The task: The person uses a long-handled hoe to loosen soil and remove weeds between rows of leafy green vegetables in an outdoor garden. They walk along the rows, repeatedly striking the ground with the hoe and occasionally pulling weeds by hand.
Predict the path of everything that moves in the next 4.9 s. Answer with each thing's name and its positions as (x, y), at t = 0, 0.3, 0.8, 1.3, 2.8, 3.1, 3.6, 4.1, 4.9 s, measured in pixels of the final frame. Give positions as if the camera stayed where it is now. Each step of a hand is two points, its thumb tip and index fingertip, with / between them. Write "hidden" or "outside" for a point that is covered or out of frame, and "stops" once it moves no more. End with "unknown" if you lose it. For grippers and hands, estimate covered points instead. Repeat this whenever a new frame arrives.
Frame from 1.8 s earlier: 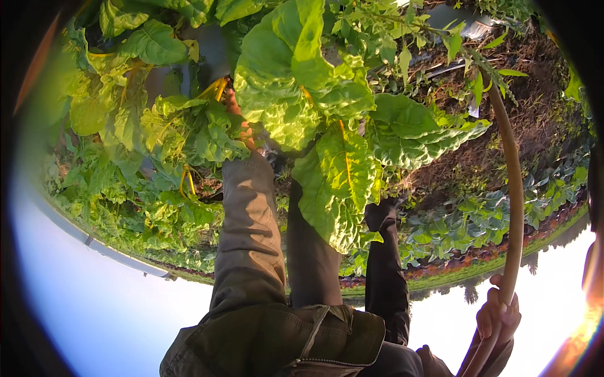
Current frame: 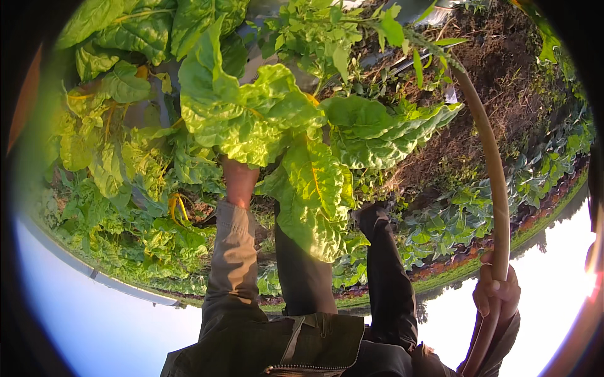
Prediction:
long wooden-handled hoe: (499, 193) (493, 197) (482, 199) (483, 194) (460, 231) (429, 219) (459, 201) (396, 226) (386, 240)
tall leafy weed with roots: (316, 33) (316, 33) (304, 47) (393, 104) hidden hidden hidden hidden hidden
left hand: (251, 148)/(244, 137) (327, 123)/(327, 107) (278, 58)/(266, 59) (374, 138)/(363, 144) (431, 203)/(421, 199) (454, 228)/(447, 223) (501, 102)/(492, 93) (428, 182)/(422, 180) (402, 174)/(387, 162)
right hand: (496, 282)/(485, 257) (485, 287)/(474, 256) (478, 288)/(466, 258) (480, 285)/(468, 257) (447, 279)/(443, 256) (385, 340)/(390, 328) (365, 323)/(371, 317) (343, 339)/(348, 331) (348, 352)/(348, 341)

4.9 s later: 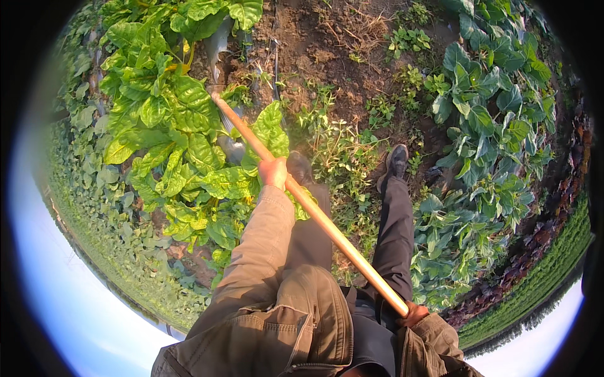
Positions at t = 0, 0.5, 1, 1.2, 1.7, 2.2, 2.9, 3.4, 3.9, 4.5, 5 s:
long wooden-handled hoe: (297, 191) (282, 191) (378, 196) (377, 204) (377, 173) (378, 224) (406, 222) (390, 286) (420, 259) (428, 268) (425, 237)
left hand: (282, 157)/(276, 159) (261, 152)/(255, 156) (403, 224)/(396, 222) (394, 219)/(388, 217) (378, 141)/(367, 138) (382, 241)/(370, 231) (401, 201)/(386, 189) (387, 287)/(376, 282) (413, 231)/(403, 223) (424, 234)/(413, 230) (419, 214)/(408, 203)
right hand: (395, 322)/(400, 310) (412, 312)/(418, 304) (407, 348)/(419, 341) (400, 355)/(410, 350) (374, 338)/(384, 332) (370, 363)/(376, 357) (369, 358)/(378, 351) outside (367, 371)/(375, 367) (367, 372)/(376, 367) (373, 356)/(381, 352)

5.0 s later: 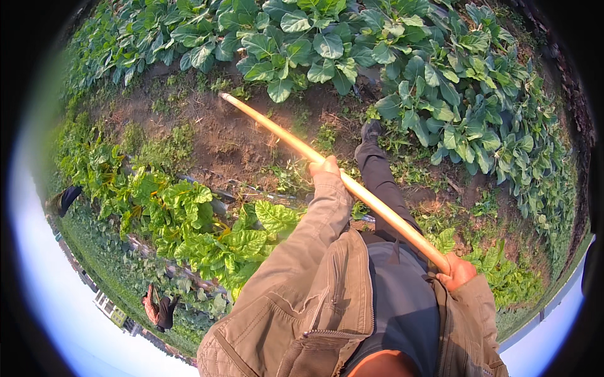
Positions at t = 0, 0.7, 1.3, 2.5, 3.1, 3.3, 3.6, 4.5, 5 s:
long wooden-handled hoe: (332, 170) (284, 130) (350, 191) (317, 185) (330, 185) (255, 173) (215, 185) (235, 115) (254, 94)
left hand: (330, 158)/(324, 161) (272, 115)/(269, 116) (366, 191)/(365, 195) (292, 141)/(289, 145) (303, 142)/(301, 147) (250, 130)/(249, 135) (231, 130)/(230, 133) (236, 101)/(236, 108) (232, 92)/(225, 91)
right hand: (439, 276)/(446, 266) (391, 221)/(396, 203) (449, 319)/(453, 308) (419, 300)/(428, 274) (465, 332)/(483, 295) (381, 327)/(390, 292) (270, 362)/(262, 340) (382, 240)/(382, 139) (499, 123)/(500, 93)

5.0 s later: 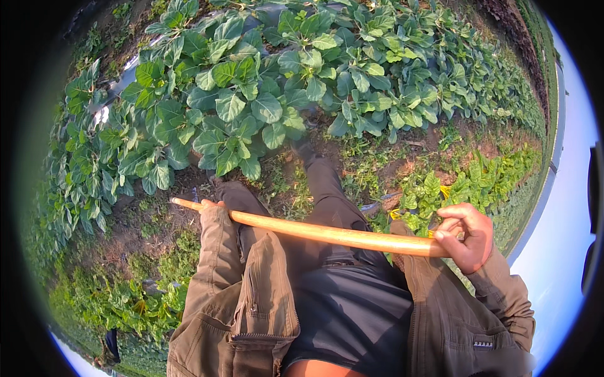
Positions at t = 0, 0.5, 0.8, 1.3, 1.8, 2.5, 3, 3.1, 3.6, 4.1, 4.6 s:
long wooden-handled hoe: (278, 225) (310, 167) (317, 146) (331, 142) (330, 145) (330, 142) (327, 138) (326, 138) (318, 134) (312, 134) (304, 137)
small bunch of thin-stemmed weeds: hidden hidden (280, 81) (280, 81) (282, 85) (285, 91) hidden hidden hidden (315, 85) (315, 113)
left hand: (223, 202)/(216, 203) (256, 127)/(257, 119) (278, 87)/(278, 83) (301, 88)/(300, 86) (312, 86)/(310, 81) (313, 89)/(310, 85) (310, 87)/(307, 86) (309, 86)/(306, 85) (308, 83)/(305, 84) (313, 80)/(312, 82) (296, 102)/(292, 101)
right hand: (441, 234)/(442, 214) (444, 129)/(438, 121) (331, 140)/(332, 139) (320, 139)/(321, 138) (318, 141)/(318, 140) (317, 138)/(318, 136) (317, 134)/(316, 133) (317, 134)/(316, 133) (320, 129)/(320, 129) (320, 128)/(319, 129) (313, 128)/(313, 129)

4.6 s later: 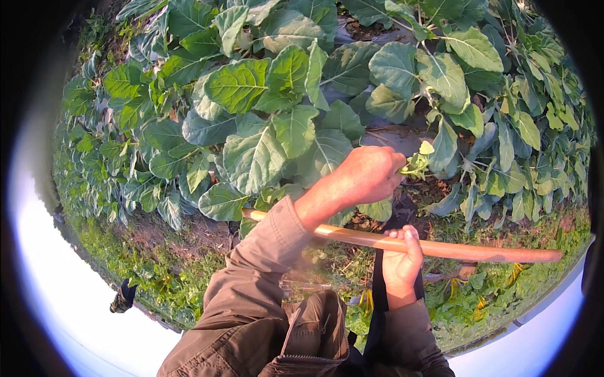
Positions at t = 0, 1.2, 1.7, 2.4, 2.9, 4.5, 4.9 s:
long wooden-handled hoe: (387, 243) (349, 230) (348, 237) (356, 245) (321, 349) (403, 314) (440, 306)
small bunch of thin-stemmed weeds: (415, 164) hidden hidden (222, 194) (228, 272) hidden hidden
left hand: (393, 172)/(386, 165) (219, 135)/(218, 126) (213, 81)/(204, 84) (214, 228)/(212, 221) (211, 325)/(207, 309) (397, 13)/(385, 12) (413, 54)/(402, 52)
right hand: (408, 233)/(407, 229) (394, 221)/(390, 223) (390, 228)/(387, 231) (386, 240)/(384, 240) (347, 374)/(354, 362) (351, 262)/(342, 258) (367, 269)/(351, 255)

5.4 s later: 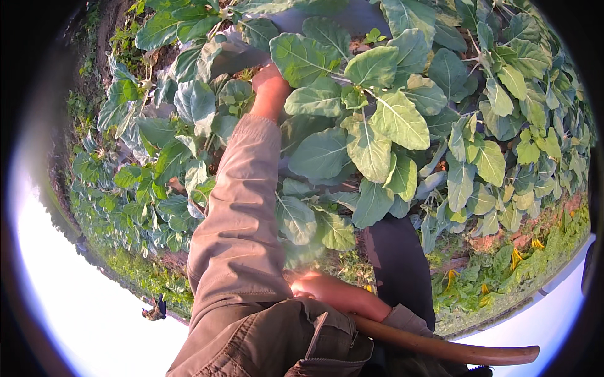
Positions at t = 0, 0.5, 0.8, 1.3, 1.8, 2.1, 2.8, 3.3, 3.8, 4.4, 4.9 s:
long wooden-handled hoe: (368, 327) (356, 313) (335, 308) (324, 306) (328, 307) (328, 307) (334, 309) (324, 300) outside outside outside
handful of light green weeds: (245, 74) (227, 116) (176, 98) (204, 110) (241, 127) (224, 141) (190, 172) (171, 193) hidden hidden hidden
left hand: (283, 77)/(276, 71) (222, 120)/(217, 117) (183, 107)/(183, 112) (214, 119)/(212, 119) (252, 140)/(236, 140) (228, 107)/(219, 108) (223, 112)/(220, 109) (179, 194)/(184, 192) (249, 350)/(245, 350) (327, 363)/(327, 356) outside/(320, 376)
right hand: (295, 300)/(291, 297) (297, 298)/(288, 285) (290, 295)/(283, 284) (285, 293)/(281, 285) (285, 292)/(280, 281) (284, 294)/(279, 282) (286, 293)/(280, 281) (285, 288)/(279, 273) outside/(360, 372) outside outside

